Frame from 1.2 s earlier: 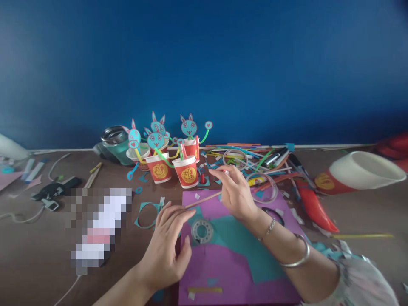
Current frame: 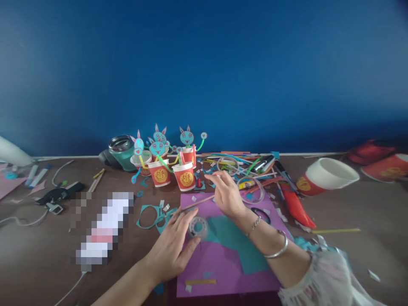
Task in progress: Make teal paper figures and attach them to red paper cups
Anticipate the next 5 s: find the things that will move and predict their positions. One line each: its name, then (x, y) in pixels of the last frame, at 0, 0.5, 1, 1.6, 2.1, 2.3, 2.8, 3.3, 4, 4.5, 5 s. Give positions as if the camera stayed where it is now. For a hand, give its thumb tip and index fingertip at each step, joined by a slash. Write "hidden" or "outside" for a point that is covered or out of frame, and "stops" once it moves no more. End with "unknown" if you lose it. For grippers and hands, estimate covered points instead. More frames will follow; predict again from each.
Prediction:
white marker with red end: (212, 177) (213, 176) (213, 177) (212, 177) (215, 177) (215, 176) (216, 176) (212, 178) (209, 179) (213, 178) (229, 176)
right hand: (218, 184)/(205, 177) (218, 184)/(205, 176) (218, 184)/(204, 177) (218, 185)/(204, 177) (218, 184)/(205, 177) (218, 184)/(205, 177) (218, 185)/(205, 177) (213, 186)/(201, 181) (212, 186)/(201, 181) (214, 186)/(202, 180) (236, 175)/(232, 157)

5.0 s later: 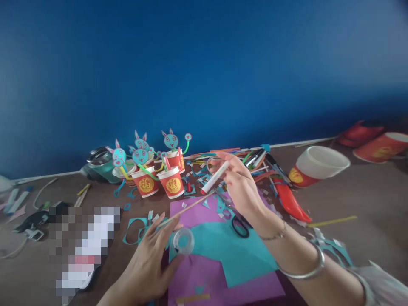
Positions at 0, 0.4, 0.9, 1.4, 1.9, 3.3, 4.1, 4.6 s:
small clear tape roll: (183, 241) (213, 245) (205, 240) (203, 239) (202, 237) (206, 232) (206, 234) (206, 237)
white marker with red end: (215, 178) (222, 196) (228, 235) (229, 233) (227, 233) (223, 203) (182, 215) (180, 217)
left hand: (179, 254)/(180, 219) (215, 258)/(212, 222) (199, 252)/(200, 222) (199, 256)/(198, 219) (199, 248)/(197, 218) (230, 267)/(216, 230) (229, 264)/(221, 232) (229, 264)/(220, 232)
right hand: (223, 176)/(216, 157) (224, 199)/(221, 193) (207, 228)/(216, 227) (209, 223)/(217, 223) (210, 223)/(216, 222) (205, 206)/(203, 216) (175, 224)/(188, 233) (176, 226)/(191, 232)

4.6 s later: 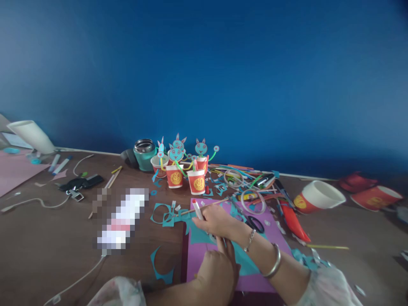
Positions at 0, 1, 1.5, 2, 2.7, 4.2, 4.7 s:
white marker with red end: (199, 212) (198, 206) (205, 202) (221, 201) (244, 230) (212, 280) (206, 269)
left hand: (234, 264)/(229, 235) (235, 264)/(227, 233) (233, 262)/(226, 231) (229, 260)/(225, 231) (227, 258)/(225, 231) (211, 239)/(223, 239) (208, 236)/(223, 238)
right hand: (195, 219)/(206, 227) (196, 212)/(204, 222) (201, 206)/(209, 216) (214, 205)/(220, 217) (230, 220)/(236, 232) (217, 280)/(204, 256) (212, 266)/(202, 247)

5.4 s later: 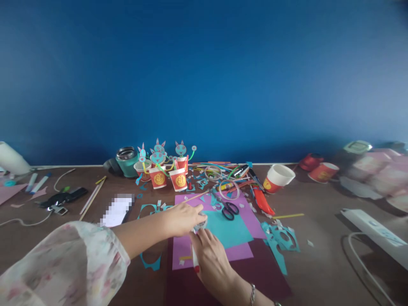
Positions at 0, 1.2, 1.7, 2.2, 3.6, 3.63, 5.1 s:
small clear tape roll: (200, 225) (201, 223) (200, 223) (199, 221) (182, 220) stops
white marker with red end: (195, 257) (222, 232) (224, 225) (228, 222) (227, 228) (227, 228) (227, 222)
left hand: (191, 223)/(204, 222) (188, 221)/(205, 221) (188, 224)/(207, 220) (201, 230)/(207, 221) (182, 229)/(184, 209) stops
right hand: (204, 262)/(188, 240) (213, 231)/(206, 231) (215, 225)/(209, 226) (220, 223)/(213, 222) (218, 225)/(217, 230) (218, 225)/(217, 230) (216, 219)/(216, 224)

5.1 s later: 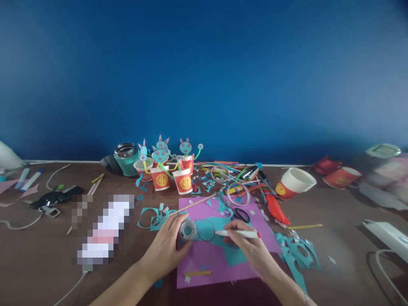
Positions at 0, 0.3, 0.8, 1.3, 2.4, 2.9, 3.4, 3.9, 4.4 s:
white marker with red end: (238, 234) (222, 219) (218, 213) (218, 213) (202, 249) (189, 236) (195, 214) (204, 228) (218, 212)
left hand: (187, 240)/(190, 216) (187, 241)/(193, 218) (195, 243)/(198, 220) (195, 246)/(194, 217) (194, 242)/(195, 225) (188, 239)/(193, 224) (195, 243)/(193, 224) stops
right hand: (227, 230)/(225, 234) (212, 221)/(214, 227) (213, 209)/(213, 215) (213, 210)/(213, 216) (200, 243)/(198, 245) (191, 235)/(189, 232) (196, 220)/(198, 229) (198, 229)/(196, 233) (210, 213)/(210, 220)

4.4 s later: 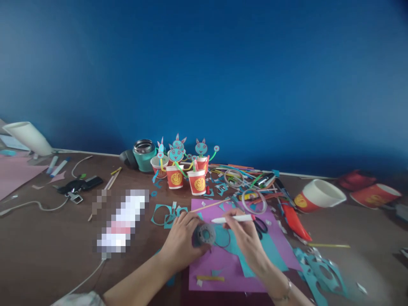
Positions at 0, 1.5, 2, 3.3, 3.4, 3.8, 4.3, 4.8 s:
small clear tape roll: (206, 235) (196, 223) (195, 223) (197, 223) (196, 223) (192, 224) (196, 223) (178, 204)
white marker with red end: (233, 218) (222, 219) (211, 227) (203, 206) (207, 211) (198, 230) (210, 206) (243, 209)
left hand: (206, 244)/(205, 225) (196, 231)/(199, 214) (194, 231)/(199, 214) (198, 232)/(197, 216) (198, 232)/(198, 215) (194, 231)/(197, 217) (198, 231)/(199, 214) (178, 208)/(174, 195)
right hand: (225, 218)/(224, 225) (214, 218)/(213, 225) (204, 226)/(201, 227) (199, 210)/(202, 219) (201, 213)/(200, 220) (199, 227)/(195, 227) (204, 205)/(206, 214) (241, 206)/(235, 209)

